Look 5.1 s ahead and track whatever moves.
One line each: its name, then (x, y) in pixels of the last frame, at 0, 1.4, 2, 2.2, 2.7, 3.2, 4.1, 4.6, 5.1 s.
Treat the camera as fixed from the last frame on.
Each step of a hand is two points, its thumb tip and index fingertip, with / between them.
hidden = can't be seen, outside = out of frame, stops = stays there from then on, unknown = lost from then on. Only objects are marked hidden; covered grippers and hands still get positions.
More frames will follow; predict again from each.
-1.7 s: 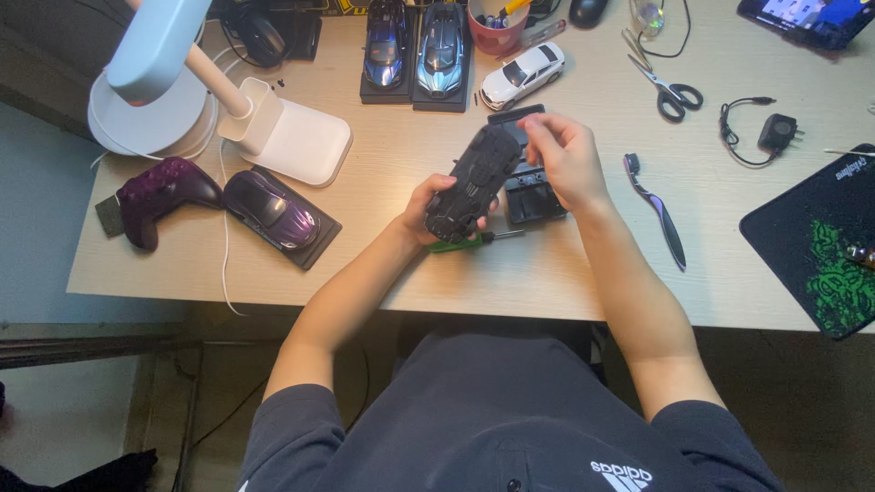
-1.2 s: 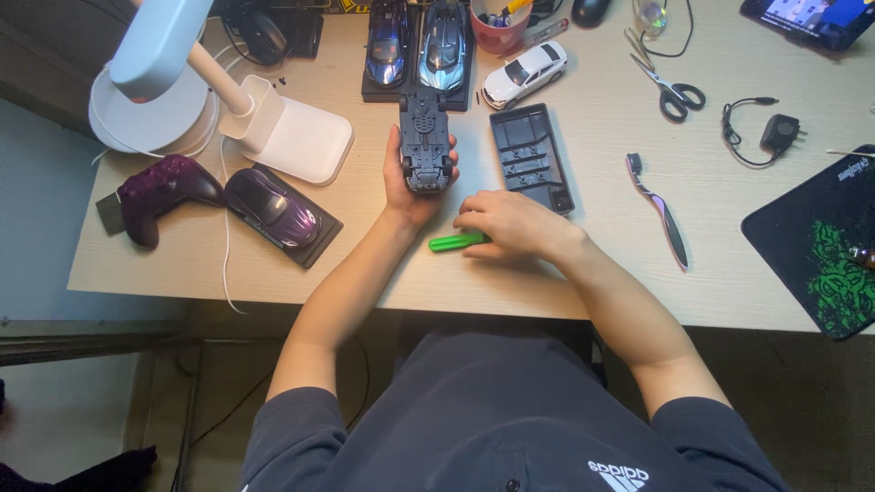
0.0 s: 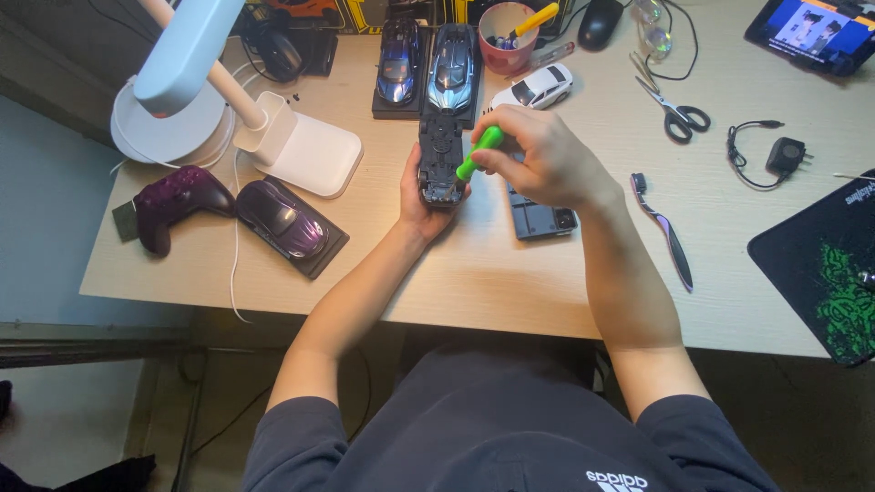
green-handled screwdriver: (474, 159) (481, 173) (480, 176) (477, 172) (477, 171) (483, 176) (483, 169) (482, 184) (478, 180)
right hand: (474, 149)/(472, 136) (475, 144)/(509, 147) (474, 151)/(510, 153) (482, 151)/(498, 141) (474, 156)/(495, 140) (473, 169)/(513, 155) (471, 173)/(497, 146) (469, 172)/(510, 163) (472, 165)/(503, 158)

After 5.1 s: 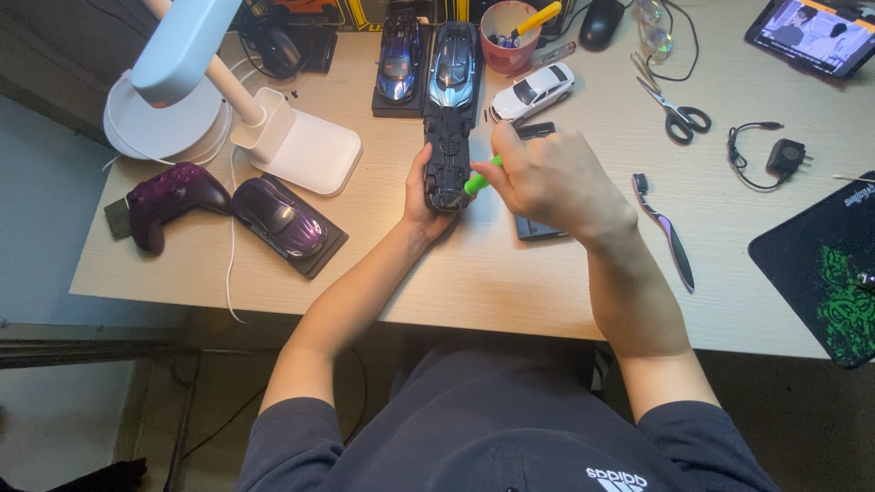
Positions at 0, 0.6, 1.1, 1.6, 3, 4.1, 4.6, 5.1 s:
black model car: (447, 160) (447, 159) (448, 162) (449, 161) (464, 169) (470, 176) stops
green-handled screwdriver: (481, 179) (483, 179) (484, 174) (483, 172) (533, 100) (537, 115) (534, 111) (533, 107)
left hand: (425, 144)/(463, 155) (427, 144)/(464, 154) (428, 144)/(465, 156) (428, 143)/(466, 155) (452, 155)/(485, 163) (462, 164)/(491, 167) stops
right hand: (475, 164)/(507, 157) (487, 161)/(509, 152) (468, 174)/(515, 161) (480, 168)/(493, 151) (543, 97)/(550, 90) (546, 88)/(575, 109) (544, 82)/(573, 101) (560, 89)/(577, 86)

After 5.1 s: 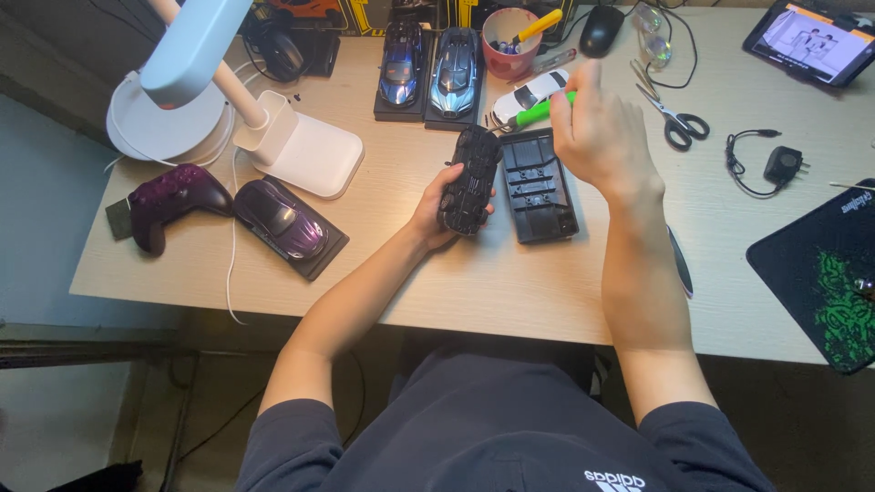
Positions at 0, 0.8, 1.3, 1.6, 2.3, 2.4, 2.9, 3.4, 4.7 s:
right hand: (560, 96)/(576, 93) (554, 96)/(579, 91) (546, 92)/(579, 112) (541, 97)/(578, 108) (554, 95)/(577, 97) (559, 100)/(579, 102) (563, 89)/(583, 93) (543, 97)/(576, 105) (538, 104)/(582, 110)

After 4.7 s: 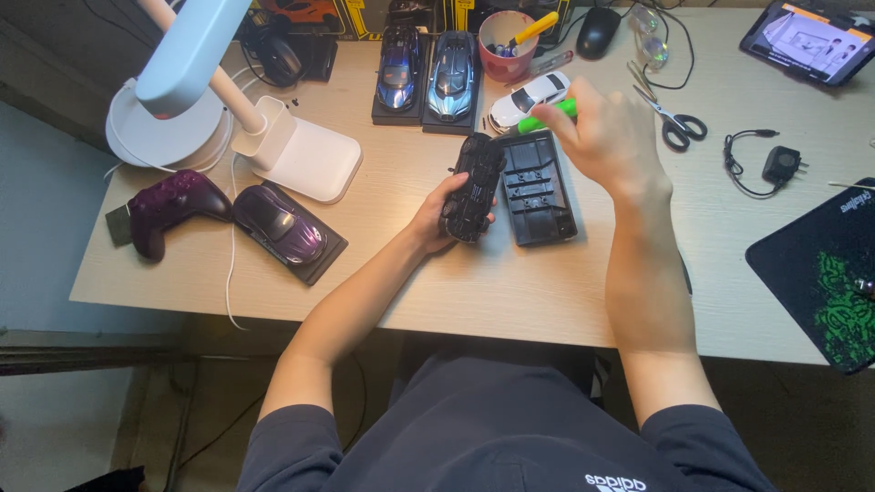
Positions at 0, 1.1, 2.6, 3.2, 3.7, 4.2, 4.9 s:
green-handled screwdriver: (535, 123) (540, 120) (544, 132) (605, 123) (574, 160) (554, 146) (554, 146)
left hand: (466, 175)/(492, 189) (468, 178)/(494, 186) (470, 179)/(488, 182) (452, 162)/(480, 169) stops
right hand: (535, 108)/(579, 113) (551, 94)/(582, 114) (552, 122)/(585, 120) (624, 119)/(621, 117) (577, 182)/(588, 176) (525, 183)/(516, 184) (514, 189)/(517, 190)

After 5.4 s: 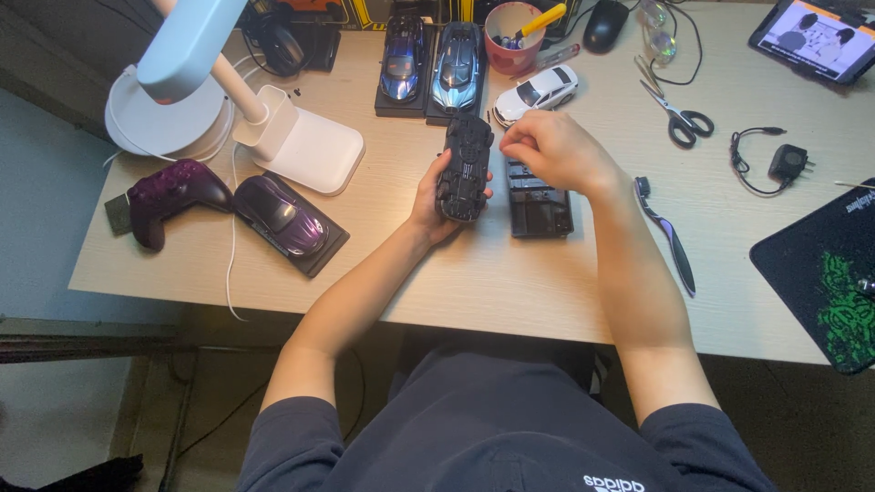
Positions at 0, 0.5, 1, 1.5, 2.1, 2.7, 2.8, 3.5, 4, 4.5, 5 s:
left hand: (446, 148)/(485, 163) (423, 144)/(470, 151) stops
right hand: (507, 149)/(508, 146) (472, 159)/(465, 160) (474, 154)/(473, 153) (476, 161)/(470, 157) (511, 144)/(509, 139) (485, 169)/(474, 165) (485, 169)/(476, 168) (498, 154)/(492, 149) (521, 191)/(513, 188) (516, 185)/(515, 186) (516, 193)/(519, 197)

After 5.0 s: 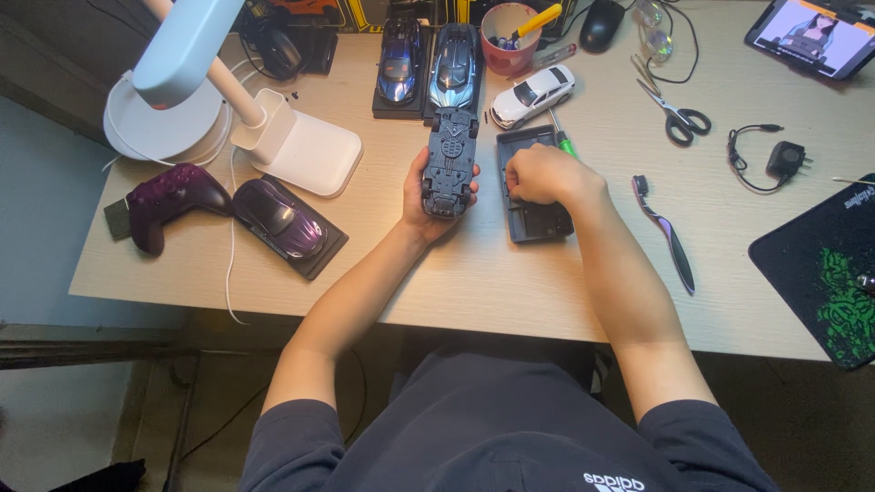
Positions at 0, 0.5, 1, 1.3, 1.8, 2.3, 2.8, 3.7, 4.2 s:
black model car: (450, 164) (452, 165) (458, 170) (464, 176) stops
left hand: (425, 147)/(469, 154) (428, 148)/(472, 155) (434, 150)/(479, 164) (437, 152)/(481, 166) (437, 149)/(481, 169) stops
right hand: (514, 193)/(517, 197) (515, 142)/(514, 143) (466, 149)/(460, 149) (456, 157)/(460, 154) (452, 161)/(457, 160) (451, 165)/(455, 162) (453, 159)/(457, 156) (456, 165)/(466, 162) (457, 162)/(466, 161)

